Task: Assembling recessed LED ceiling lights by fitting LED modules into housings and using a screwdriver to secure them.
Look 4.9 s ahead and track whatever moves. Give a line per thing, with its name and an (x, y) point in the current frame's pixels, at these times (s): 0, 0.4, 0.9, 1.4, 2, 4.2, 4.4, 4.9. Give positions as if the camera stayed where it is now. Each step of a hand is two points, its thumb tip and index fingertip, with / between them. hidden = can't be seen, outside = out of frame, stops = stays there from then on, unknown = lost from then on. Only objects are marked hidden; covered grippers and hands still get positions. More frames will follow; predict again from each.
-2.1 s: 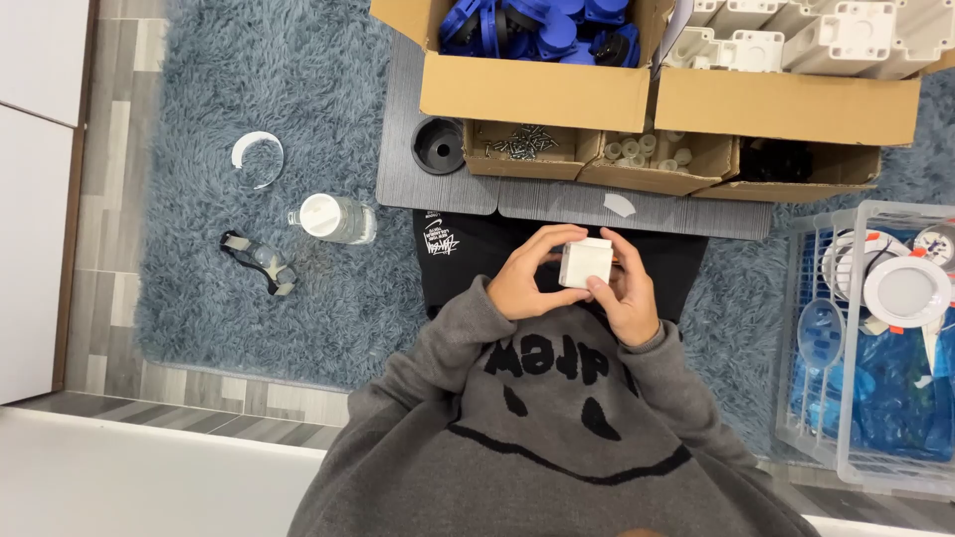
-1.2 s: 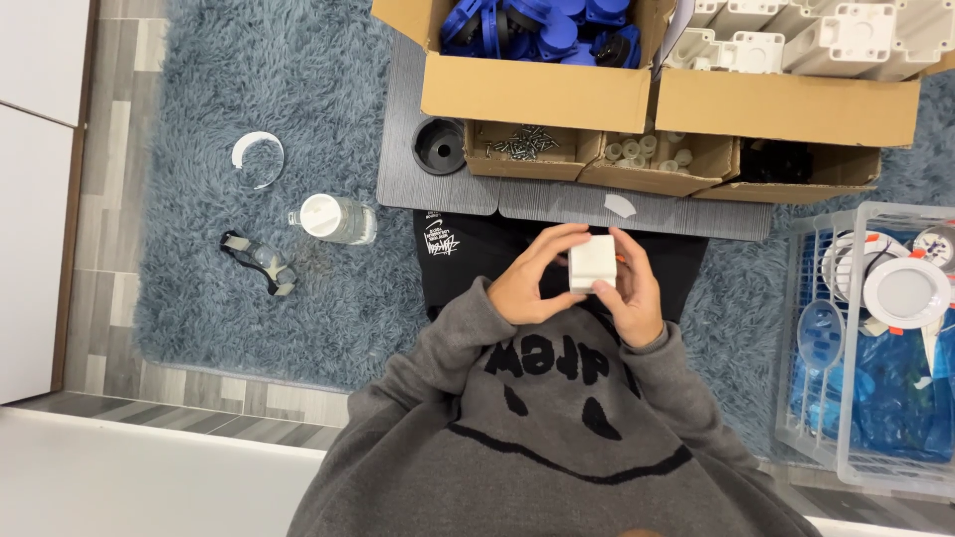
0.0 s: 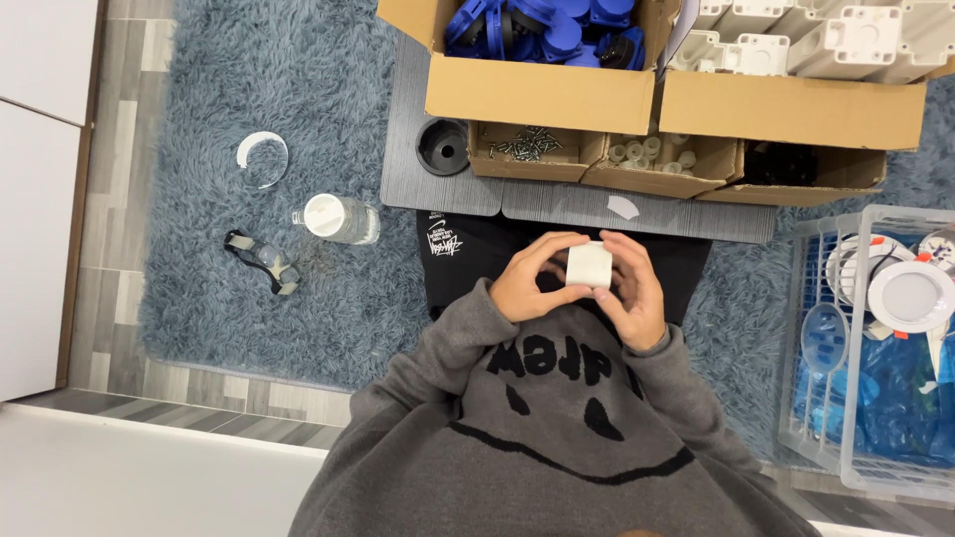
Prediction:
white downlight trim ring: (910, 295) (910, 295) (910, 295) (910, 295) (910, 295) hidden (908, 309) (599, 290)
frosted white diffuser disc: (910, 295) (910, 295) (910, 295) (910, 295) (910, 295) hidden (912, 308) (605, 292)
left hand: (588, 289)/(588, 237) (589, 298)/(587, 229) (587, 294)/(590, 245) (587, 293)/(586, 233) (590, 297)/(594, 257) (582, 246)/(575, 222) (595, 249)/(588, 225) (620, 333)/(646, 269)
right hand: (597, 287)/(609, 240) (600, 278)/(617, 234) (609, 282)/(616, 229) (592, 289)/(606, 246) (631, 279)/(621, 230) unknown

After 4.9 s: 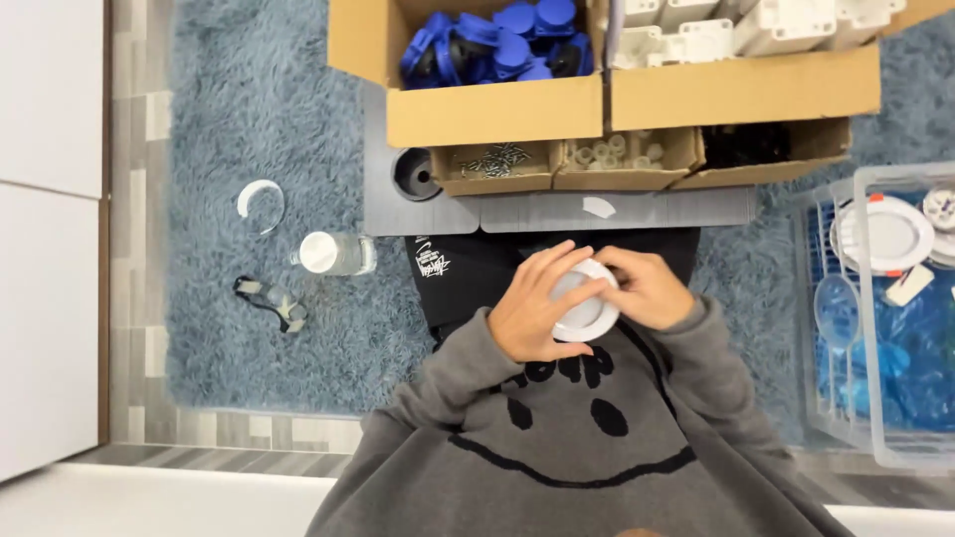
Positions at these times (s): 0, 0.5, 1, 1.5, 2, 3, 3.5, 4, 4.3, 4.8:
white downlight trim ring: (580, 301) (552, 286) (538, 264) (511, 264) (525, 258) (539, 255) (538, 250) (511, 254) (486, 270) (491, 266)
round LED module with orange clips: hidden (564, 277) (549, 267) (648, 276) (756, 272) (744, 289) stops
frosted white diffuser disc: (580, 304) (543, 288) (524, 276) (505, 265) (516, 256) (594, 186) (588, 213) (569, 228) (558, 236) (542, 248)
left hand: (597, 346)/(608, 280) (579, 323)/(545, 236) (540, 283)/(530, 227) (473, 252)/(510, 211) (498, 246)/(519, 235) (521, 262)/(515, 223) (515, 259)/(514, 225) (483, 257)/(483, 229) (457, 261)/(465, 233) (463, 259)/(473, 234)
right hand: (587, 283)/(590, 269) (572, 294)/(558, 241) (547, 287)/(546, 245) (654, 303)/(661, 236) (737, 278)/(767, 284) (612, 185)/(601, 180) (624, 176)/(615, 175) (589, 251)/(594, 246) (543, 266)/(547, 255) (562, 250)/(554, 247)

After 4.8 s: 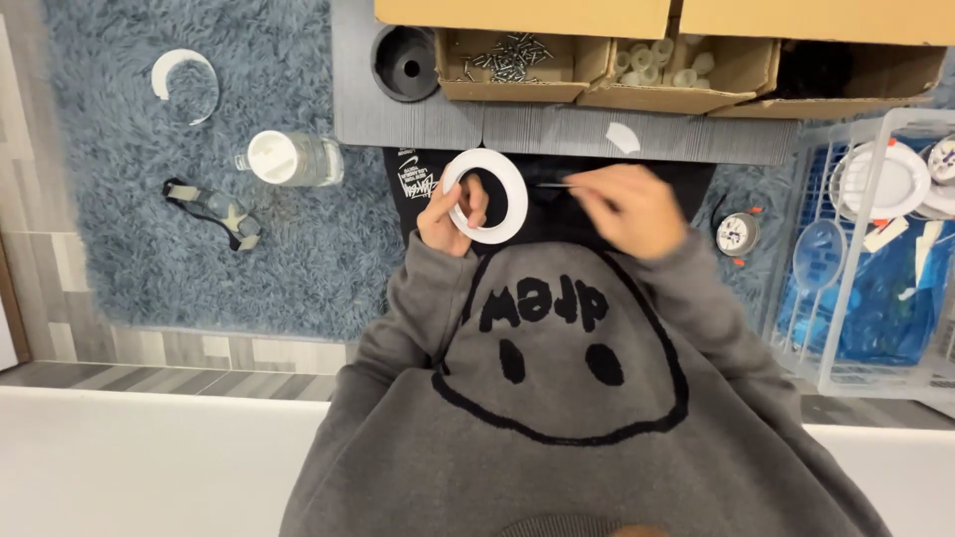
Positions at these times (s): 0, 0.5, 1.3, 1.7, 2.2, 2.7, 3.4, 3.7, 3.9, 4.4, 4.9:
white downlight trim ring: (485, 195) (505, 209) (569, 227) (586, 221) (578, 231) (590, 201) outside hidden hidden hidden hidden
round LED module with orange clips: (736, 233) (736, 233) (736, 233) (736, 233) (736, 233) (736, 233) (732, 238) (730, 232) (728, 229) (758, 225) (759, 228)
frosted white diffuser disc: (555, 185) (682, 78) (691, 74) stops
left hand: (457, 188)/(469, 158) (480, 200)/(496, 175) (521, 237)/(528, 166) (527, 233)/(541, 200) (535, 227)/(534, 217) (543, 228)/(540, 217) outside unknown
right hand: (580, 190)/(572, 186) (685, 118)/(698, 99) (606, 235)/(596, 195) (604, 215)/(617, 188) (598, 218)/(611, 198) (597, 229)/(603, 215) (697, 260)/(724, 242) (695, 251)/(719, 241) (696, 245)/(720, 236) (741, 228)/(761, 236) (706, 245)/(797, 237)

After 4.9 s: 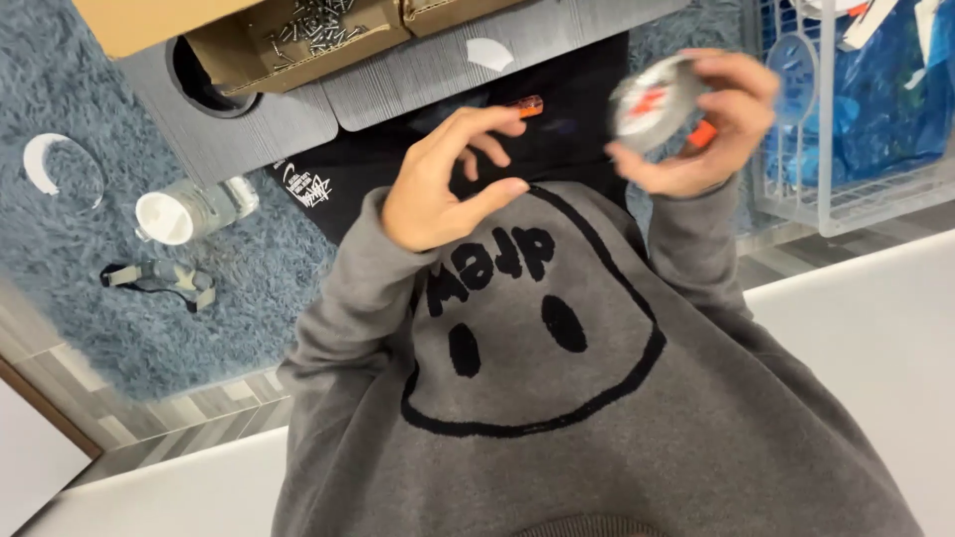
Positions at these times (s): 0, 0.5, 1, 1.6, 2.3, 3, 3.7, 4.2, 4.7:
round LED module with orange clips: (657, 104) (515, 142) (500, 133) (483, 140) (476, 140) (477, 143) (479, 161) (483, 178) (471, 150)
left hand: (523, 183)/(514, 121) (478, 133)/(490, 104) (439, 137)/(459, 103) (451, 166)/(446, 118) (438, 165)/(438, 114) (447, 177)/(435, 119) (454, 188)/(448, 127) (435, 200)/(452, 148) (462, 195)/(456, 145)
right hand: (610, 143)/(700, 100) (531, 184)/(542, 92) (572, 100)/(528, 84) (549, 113)/(517, 85) (542, 111)/(505, 90) (519, 147)/(503, 93) (522, 156)/(501, 107) (528, 180)/(503, 131) (500, 174)/(503, 83)

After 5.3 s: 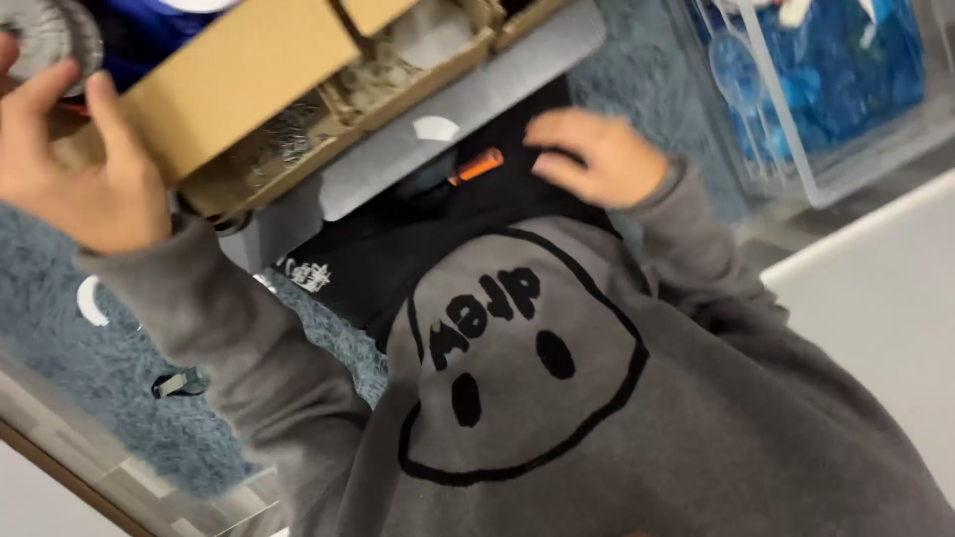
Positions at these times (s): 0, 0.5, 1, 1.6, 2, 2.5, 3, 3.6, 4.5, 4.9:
round LED module with orange clips: (48, 40) (27, 60) (5, 79) stops
white downlight trim ring: hidden hidden hidden (362, 288) (295, 315) (353, 319) (347, 274) (349, 239) (368, 241) (327, 253)
round LED module with orange clips: hidden hidden hidden (392, 238) (326, 263) (385, 274) (389, 254) (467, 226) (462, 263) (462, 263)
frosted white diffuser disc: hidden hidden hidden hidden hidden hidden hidden (360, 226) (403, 245) (378, 62)
left hand: (85, 67)/(73, 62) (300, 182)/(311, 174) (393, 215)/(396, 208) (433, 270)/(321, 192) (393, 272)/(273, 215) (448, 301)/(346, 210) (381, 255)/(344, 174) (331, 235)/(336, 194) (397, 252)/(390, 212) (355, 262)/(351, 222)

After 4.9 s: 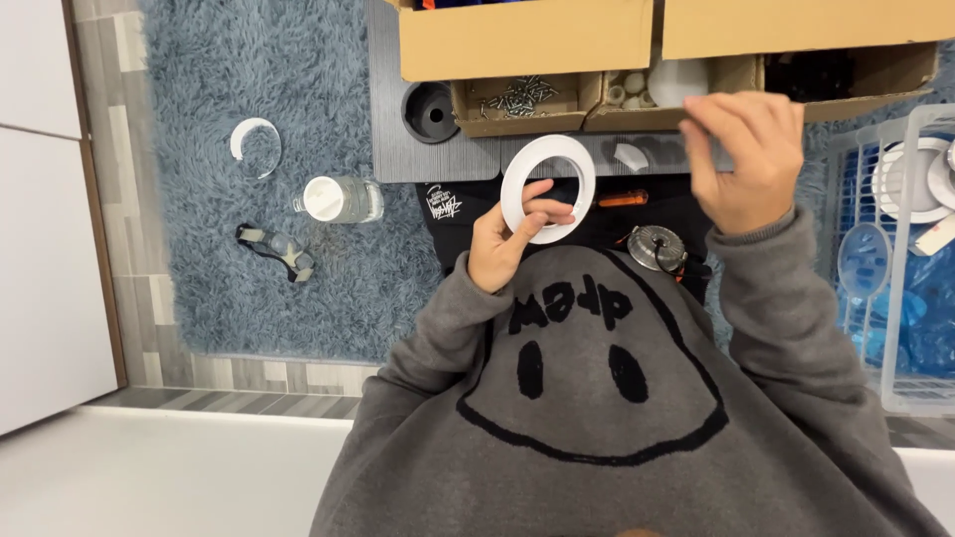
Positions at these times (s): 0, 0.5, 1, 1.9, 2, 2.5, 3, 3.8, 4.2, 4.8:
white downlight trim ring: (548, 188) (581, 189) (595, 178) (593, 215) (595, 172) (566, 64) outside stops
round LED module with orange clips: (655, 249) (655, 249) (655, 249) (655, 249) (655, 249) (655, 249) (655, 249) (662, 248) (583, 214) (529, 168)
left hand: (540, 213)/(550, 184) (561, 220)/(563, 182) (553, 209)/(532, 148) (556, 207)/(549, 199) (557, 203)/(550, 184) (512, 86)/(503, 54) (553, 54)/(556, 18) (654, 278)/(683, 225) (586, 217)/(615, 174) (513, 159)/(548, 127)
right hand: (686, 114)/(688, 105) (625, 196)/(630, 155) (651, 206)/(651, 163) (628, 195)/(636, 188) (629, 195)/(636, 185) (625, 221)/(608, 204) (635, 226)/(623, 205) (686, 219)/(683, 238) (607, 197)/(616, 175) (587, 163)/(590, 160)

